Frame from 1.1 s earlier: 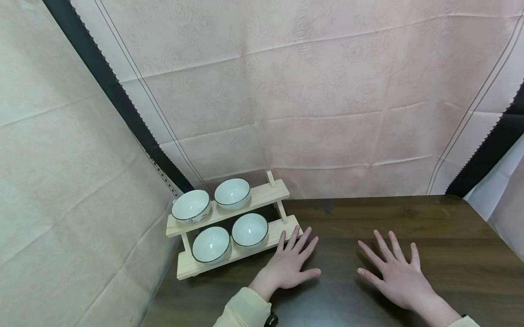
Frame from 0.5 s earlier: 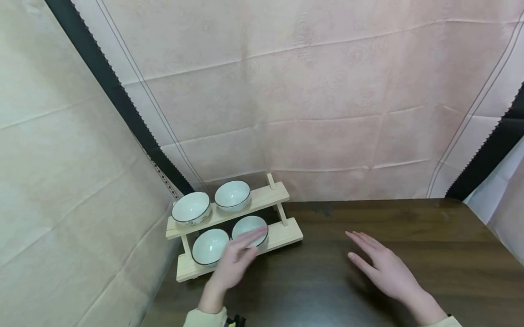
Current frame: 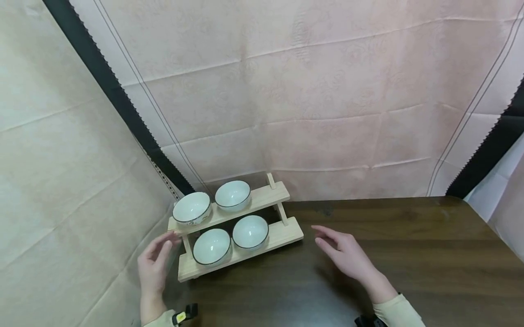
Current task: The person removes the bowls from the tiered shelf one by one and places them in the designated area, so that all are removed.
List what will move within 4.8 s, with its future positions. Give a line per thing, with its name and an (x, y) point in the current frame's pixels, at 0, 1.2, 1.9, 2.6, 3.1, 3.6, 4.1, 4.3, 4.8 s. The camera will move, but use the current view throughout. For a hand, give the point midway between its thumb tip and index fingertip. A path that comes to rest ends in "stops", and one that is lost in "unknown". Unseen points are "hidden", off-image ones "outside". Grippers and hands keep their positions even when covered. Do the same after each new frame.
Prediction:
white bowl with dark rim: (251, 233) (251, 233) (250, 233) (249, 233) (250, 233) (259, 233) (285, 233) (297, 231) (306, 230)
left hand: (171, 237) (182, 262) stops
right hand: (311, 233) (269, 226) (263, 228) (262, 228) (263, 230) (273, 230) (299, 230) (311, 228) (321, 226)

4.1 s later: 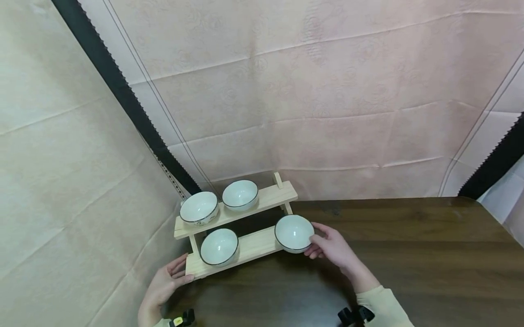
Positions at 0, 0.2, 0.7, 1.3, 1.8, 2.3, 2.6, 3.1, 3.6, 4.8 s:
white bowl with dark rim: (294, 233) (306, 232) (316, 231) (330, 221) (335, 220) (331, 221) stops
right hand: (308, 230) (320, 229) (330, 227) (344, 221) (349, 222) (345, 225) (345, 225) (344, 226) (343, 226) (361, 209)

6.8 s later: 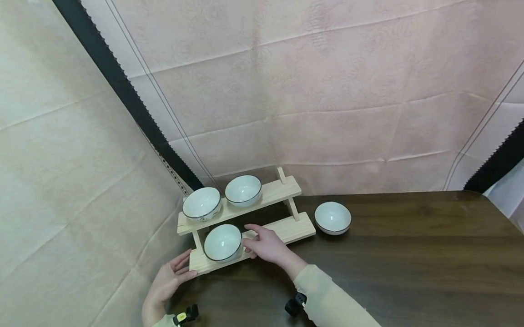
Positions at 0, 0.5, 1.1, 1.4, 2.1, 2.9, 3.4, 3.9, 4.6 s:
white bowl with dark rim: (223, 243) (222, 243) (223, 243) (223, 244) (223, 244) (224, 244) (225, 244) (228, 244) (255, 235)
right hand: (241, 234) (235, 236) (235, 236) (235, 236) (235, 236) (236, 237) (238, 238) (242, 239) (269, 234)

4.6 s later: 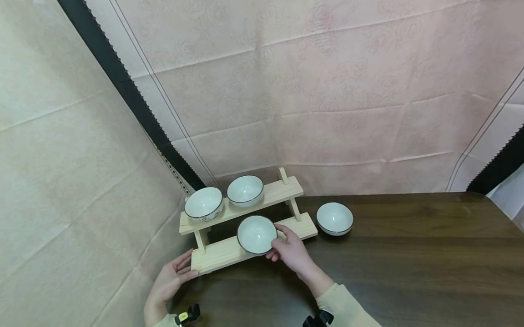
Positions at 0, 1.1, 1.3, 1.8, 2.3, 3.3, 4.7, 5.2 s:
white bowl with dark rim: (257, 235) (316, 220) (326, 217) (342, 214) (354, 210) (375, 211) (374, 220) (374, 219)
right hand: (271, 234) (330, 218) (340, 214) (357, 213) (370, 211) (392, 214) (392, 222) (391, 221)

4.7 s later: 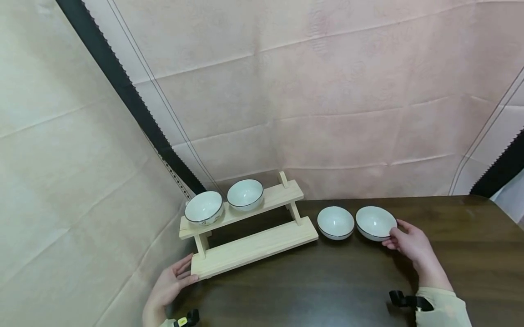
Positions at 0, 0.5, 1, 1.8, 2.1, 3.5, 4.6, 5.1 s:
left hand: (194, 265) (194, 265) (195, 265) (195, 265) (194, 264) (177, 228) stops
right hand: (394, 225) (393, 225) (393, 224) (393, 224) (393, 223) (365, 207) (269, 198) (260, 191)

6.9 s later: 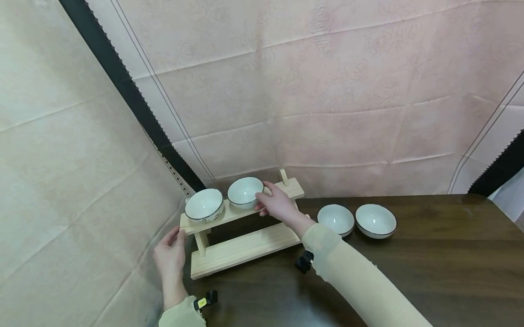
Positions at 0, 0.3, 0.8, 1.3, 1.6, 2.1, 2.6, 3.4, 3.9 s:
white bowl with dark rim: (246, 193) (246, 193) (249, 192) (254, 194) (262, 195) (286, 206) (316, 217) (363, 215) (374, 215)
right hand: (258, 187) (258, 188) (262, 190) (267, 193) (273, 197) (298, 208) (328, 217) (379, 211) (390, 210)

